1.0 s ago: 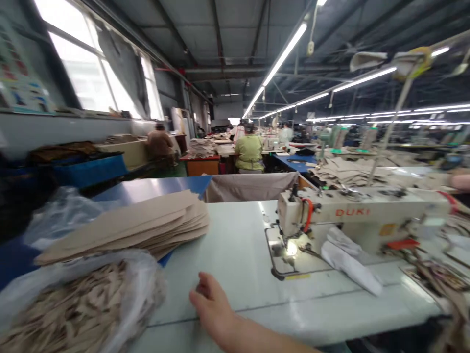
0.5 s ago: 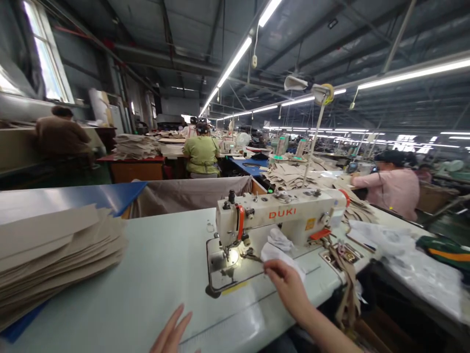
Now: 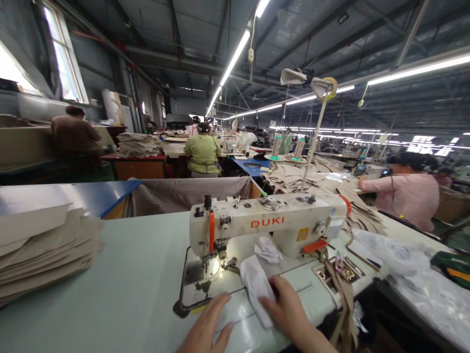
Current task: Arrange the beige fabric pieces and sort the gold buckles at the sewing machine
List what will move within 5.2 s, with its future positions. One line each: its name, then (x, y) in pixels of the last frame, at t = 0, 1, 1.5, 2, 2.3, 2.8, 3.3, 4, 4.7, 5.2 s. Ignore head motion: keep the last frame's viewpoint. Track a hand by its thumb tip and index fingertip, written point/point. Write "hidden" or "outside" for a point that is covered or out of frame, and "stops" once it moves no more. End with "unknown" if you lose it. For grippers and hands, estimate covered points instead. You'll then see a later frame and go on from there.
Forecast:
large white tissue packet of gold buckles: (258, 287) (183, 305) (166, 302) (140, 296) stops
small white tissue packet of gold buckles: (268, 249) (268, 249) (258, 254) (268, 260) (266, 275) (264, 275) (264, 275) (272, 261) (260, 267) (273, 264)
left hand: (224, 324)/(231, 298) (182, 321)/(191, 300) unknown
right hand: (267, 298)/(267, 288) (242, 304)/(226, 292) (266, 266)/(258, 249) (273, 263)/(267, 255) (269, 276)/(266, 267) (268, 272)/(266, 268) (278, 249)/(276, 251) (273, 256)/(274, 246) (281, 258)/(277, 246) (290, 274)/(282, 251)

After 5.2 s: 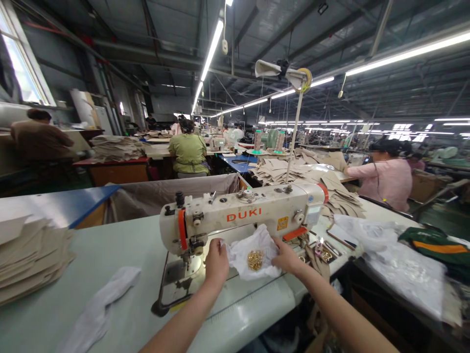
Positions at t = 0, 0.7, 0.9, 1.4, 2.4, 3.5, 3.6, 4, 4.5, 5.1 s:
large white tissue packet of gold buckles: (101, 308) (101, 308) (101, 308) (101, 308) (101, 308) (94, 309) (97, 313) (114, 340) (143, 323) (141, 317)
small white tissue packet of gold buckles: (253, 257) (251, 249) (249, 251) (248, 251) (243, 248) stops
left hand: (222, 246)/(226, 248) (245, 253)/(253, 253) (248, 261)/(248, 245) (248, 268)/(240, 236) (242, 268)/(235, 237) (101, 299)/(111, 296) unknown
right hand: (272, 264)/(264, 243) (270, 260)/(264, 236) (267, 259)/(254, 239) (269, 254)/(258, 250) (244, 239)/(247, 230) (217, 352)/(202, 344) outside/(198, 349) outside/(157, 314) (190, 284)/(185, 301) outside/(145, 343)

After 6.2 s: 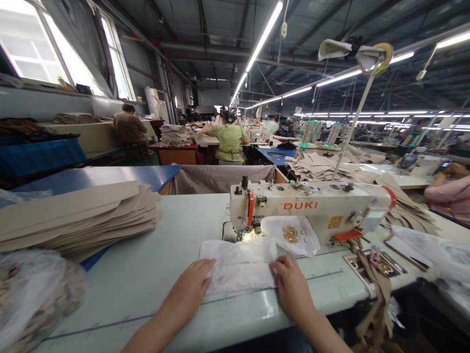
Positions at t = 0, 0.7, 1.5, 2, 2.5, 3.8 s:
left hand: (207, 277)/(216, 265) (202, 273)/(205, 277) (206, 263)/(204, 269) (207, 263)/(205, 267) (206, 268)/(208, 263) (204, 269)/(221, 269)
right hand: (283, 275)/(268, 269) (273, 273)/(265, 270) (271, 261)/(276, 260) (269, 259)/(274, 260) (270, 263)/(269, 265) (277, 238)/(272, 238)

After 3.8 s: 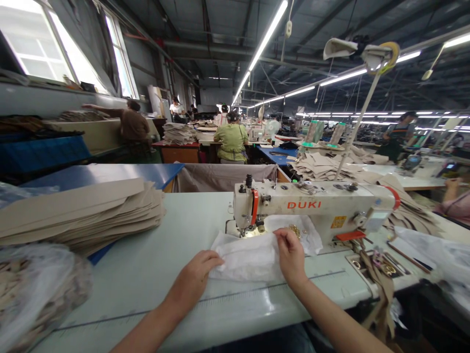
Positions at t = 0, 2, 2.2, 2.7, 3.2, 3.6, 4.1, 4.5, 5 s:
large white tissue packet of gold buckles: (248, 258) (244, 289) (243, 290) (246, 290) (249, 292) (249, 293) (250, 294) stops
right hand: (280, 236)/(275, 237) (275, 268)/(266, 260) (274, 264)/(268, 264) (269, 255)/(270, 260) (270, 244)/(270, 250) (248, 251)/(251, 259) (247, 241)/(244, 243) (247, 242)/(244, 239) (241, 253)/(230, 243)

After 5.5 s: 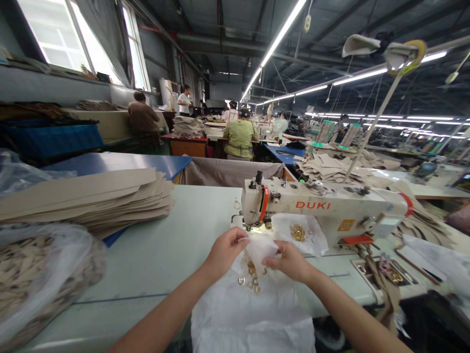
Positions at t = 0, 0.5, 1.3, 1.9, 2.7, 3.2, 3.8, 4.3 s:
thin white tissue sheet: (258, 250) (258, 246) (248, 243) (246, 241) (249, 242) (264, 240) (270, 228) (258, 225)
left hand: (249, 241)/(247, 243) (245, 245)/(243, 244) (243, 272)/(244, 250) (243, 274)/(246, 250) (237, 243)/(235, 258) (250, 232)/(249, 247) (254, 223)/(255, 234) (260, 223)/(264, 225)
right hand: (262, 261)/(264, 260) (269, 244)/(271, 256) (260, 235)/(258, 233) (257, 231)/(263, 235) (260, 224)/(262, 227) (290, 226)/(288, 230) (295, 222)/(293, 223) (255, 247)/(256, 231)

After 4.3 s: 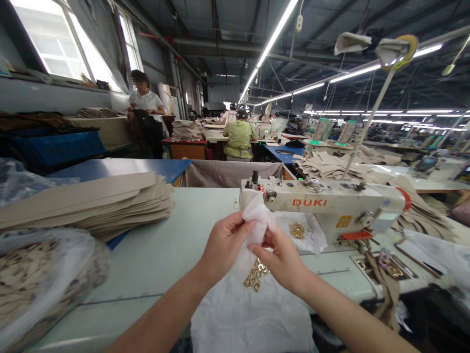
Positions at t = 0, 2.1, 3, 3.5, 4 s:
large white tissue packet of gold buckles: (253, 292) (253, 292) (247, 273) (256, 267) (255, 267)

